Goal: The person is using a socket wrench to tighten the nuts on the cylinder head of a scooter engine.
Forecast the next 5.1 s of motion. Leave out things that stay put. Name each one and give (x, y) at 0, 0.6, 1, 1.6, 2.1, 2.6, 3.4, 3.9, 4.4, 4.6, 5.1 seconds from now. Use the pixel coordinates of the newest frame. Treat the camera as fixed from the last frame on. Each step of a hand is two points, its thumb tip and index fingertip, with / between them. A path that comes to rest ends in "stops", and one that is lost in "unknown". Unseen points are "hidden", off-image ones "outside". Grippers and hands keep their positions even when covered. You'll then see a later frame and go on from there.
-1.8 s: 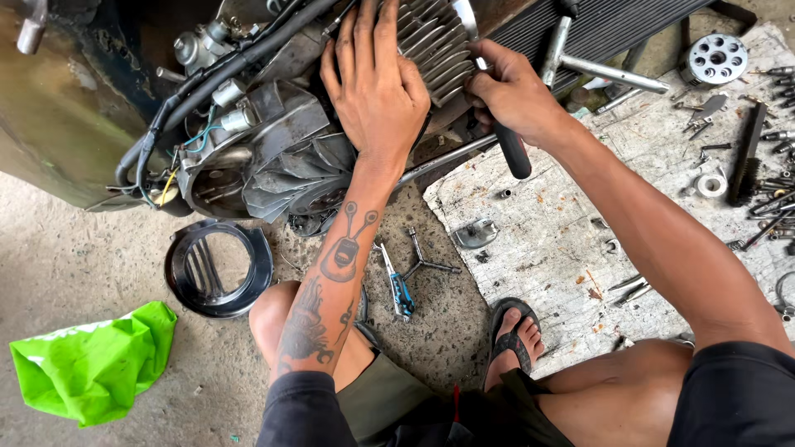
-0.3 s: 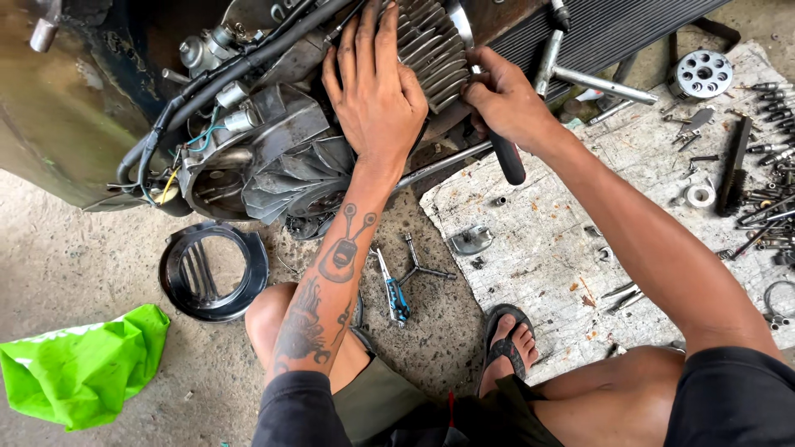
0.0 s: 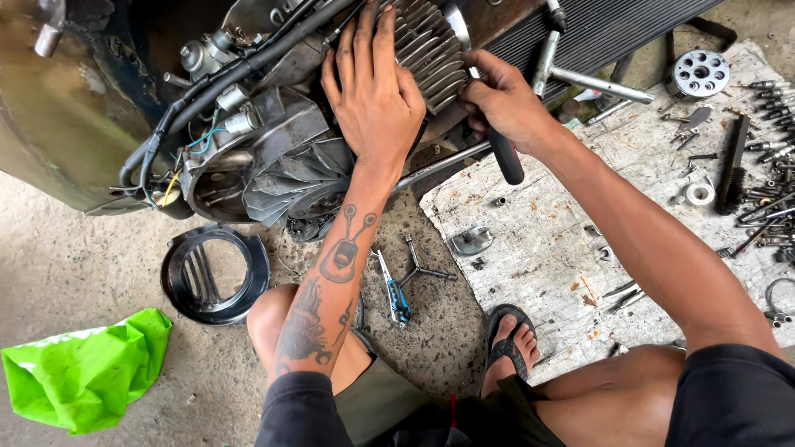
left hand: (387, 57)/(395, 2) (389, 56)/(395, 4) (391, 56)/(396, 3) (389, 58)/(395, 5) (389, 56)/(396, 4) (390, 58)/(396, 7) (407, 50)/(400, 5) stops
right hand: (465, 86)/(454, 68) (468, 86)/(454, 71) (469, 88)/(452, 68) (469, 86)/(453, 69) (469, 88)/(453, 69) (466, 86)/(455, 71) (479, 76)/(457, 66) (477, 71)/(457, 65) (469, 65)/(459, 66) (458, 65)/(456, 64) (463, 69)/(454, 63)

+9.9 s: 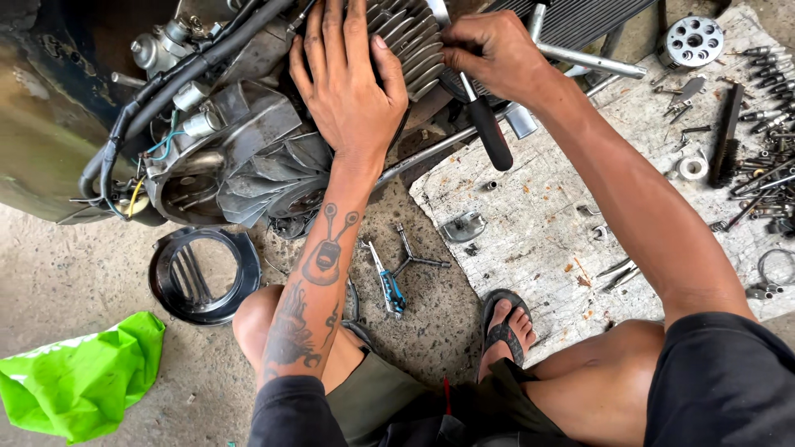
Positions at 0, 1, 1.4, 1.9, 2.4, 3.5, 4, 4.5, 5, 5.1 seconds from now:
left hand: (381, 36)/outside (382, 33)/outside (382, 35)/outside (382, 36)/outside (381, 35)/(370, 1) (382, 35)/(371, 6) (388, 34)/outside (385, 34)/(374, 18) stops

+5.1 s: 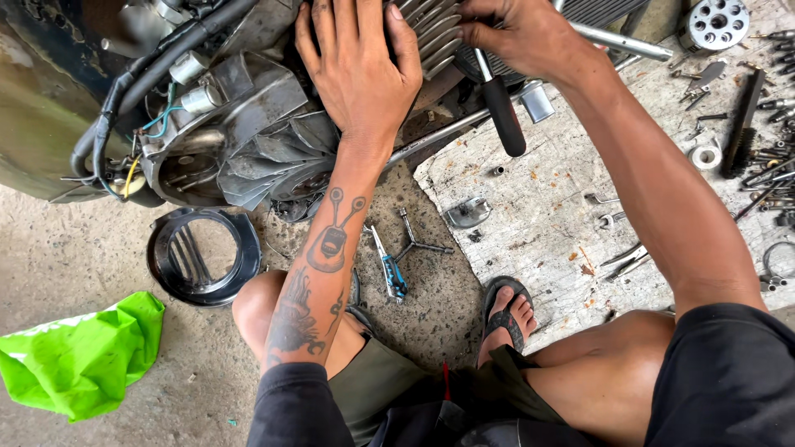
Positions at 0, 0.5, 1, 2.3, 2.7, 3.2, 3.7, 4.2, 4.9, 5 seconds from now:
right hand: (457, 28)/(458, 29) (454, 28)/(460, 32) (473, 40)/(453, 39) (458, 29)/(442, 25) (455, 25)/(442, 17) (477, 42)/(455, 42) (471, 15)/(462, 26) (459, 23)/(461, 27) (466, 23)/(462, 34) (463, 22)/(464, 33)

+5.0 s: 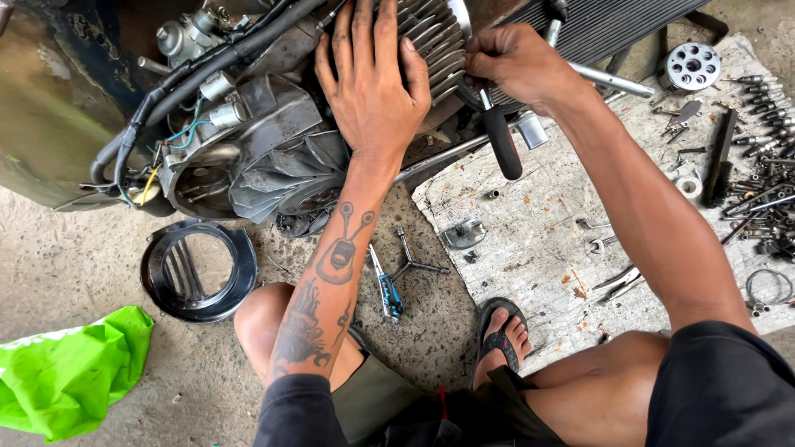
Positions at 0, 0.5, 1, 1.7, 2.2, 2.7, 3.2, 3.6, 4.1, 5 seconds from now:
left hand: (410, 39)/outside (409, 37)/outside (412, 38)/outside (411, 37)/outside (412, 36)/outside (411, 37)/outside (415, 34)/(403, 5) (411, 36)/outside (412, 35)/(402, 4) (411, 33)/(400, 3)
right hand: (467, 56)/(467, 66) (481, 65)/(470, 69) (472, 66)/(463, 63) (462, 63)/(460, 58) (467, 67)/(457, 61) (465, 61)/(459, 58) (472, 63)/(465, 65) (473, 63)/(455, 55) (473, 57)/(464, 59) (482, 67)/(472, 70)

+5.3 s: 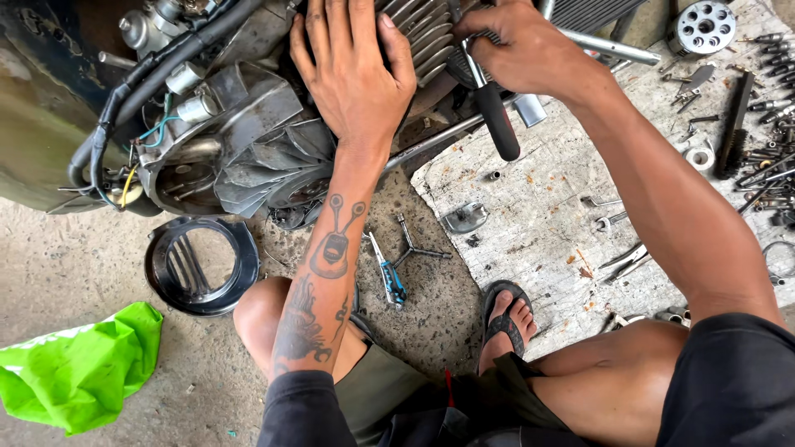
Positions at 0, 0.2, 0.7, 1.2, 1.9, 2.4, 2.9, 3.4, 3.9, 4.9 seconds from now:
right hand: (479, 47)/(451, 44) (480, 41)/(457, 40) (465, 43)/(457, 37) (471, 40)/(451, 39) (456, 33)/(449, 29) (447, 32)/(454, 32) (447, 40)/(449, 34) (445, 41)/(447, 31) (455, 43)/(458, 36) (453, 39)/(454, 35)

